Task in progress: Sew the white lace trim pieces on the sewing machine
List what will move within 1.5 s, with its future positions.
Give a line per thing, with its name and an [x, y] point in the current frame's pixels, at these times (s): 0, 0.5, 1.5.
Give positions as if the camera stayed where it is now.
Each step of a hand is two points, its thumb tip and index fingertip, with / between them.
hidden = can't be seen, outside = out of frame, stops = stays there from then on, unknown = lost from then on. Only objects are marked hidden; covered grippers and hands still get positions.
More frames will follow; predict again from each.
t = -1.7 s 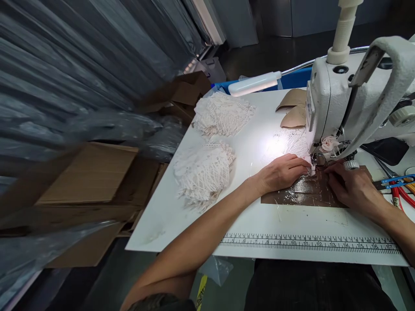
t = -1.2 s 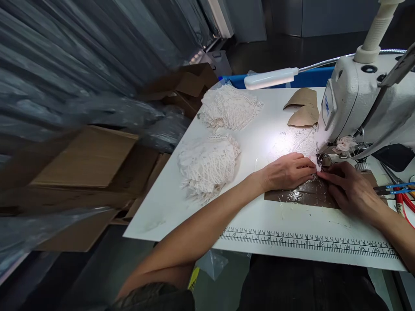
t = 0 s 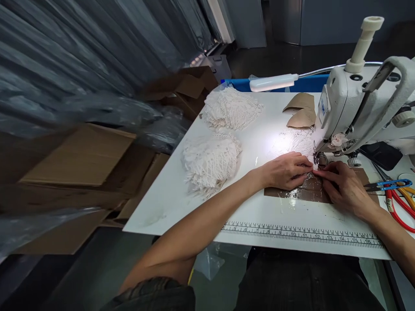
left hand: [308, 175]/[312, 174] [306, 175]/[307, 174] [309, 175]/[308, 166]

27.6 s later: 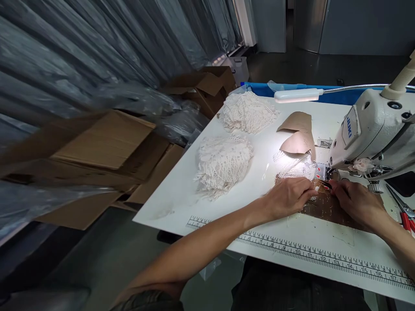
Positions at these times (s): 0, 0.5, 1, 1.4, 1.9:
white lace trim piece: [295, 166] [297, 168] [294, 185] stops
white lace trim piece: [289, 188] [307, 212] [308, 231] [304, 238] [295, 242]
blue-handled thread snips: [331, 185] [333, 179] [322, 201] [326, 190] [318, 192]
beige fabric cup piece: [298, 143] [299, 145] [297, 154] [296, 156] [296, 161]
beige fabric cup piece: [297, 123] [298, 123] [299, 132] [298, 133] [300, 137]
left hand: [317, 190]/[307, 195] [315, 198]/[307, 194] [310, 217]/[304, 213] [308, 210]/[295, 211] [301, 215]/[297, 211]
right hand: [330, 184]/[334, 190] [337, 173]/[339, 193] [318, 197]/[330, 214] [309, 194]/[320, 183] [310, 192]/[317, 187]

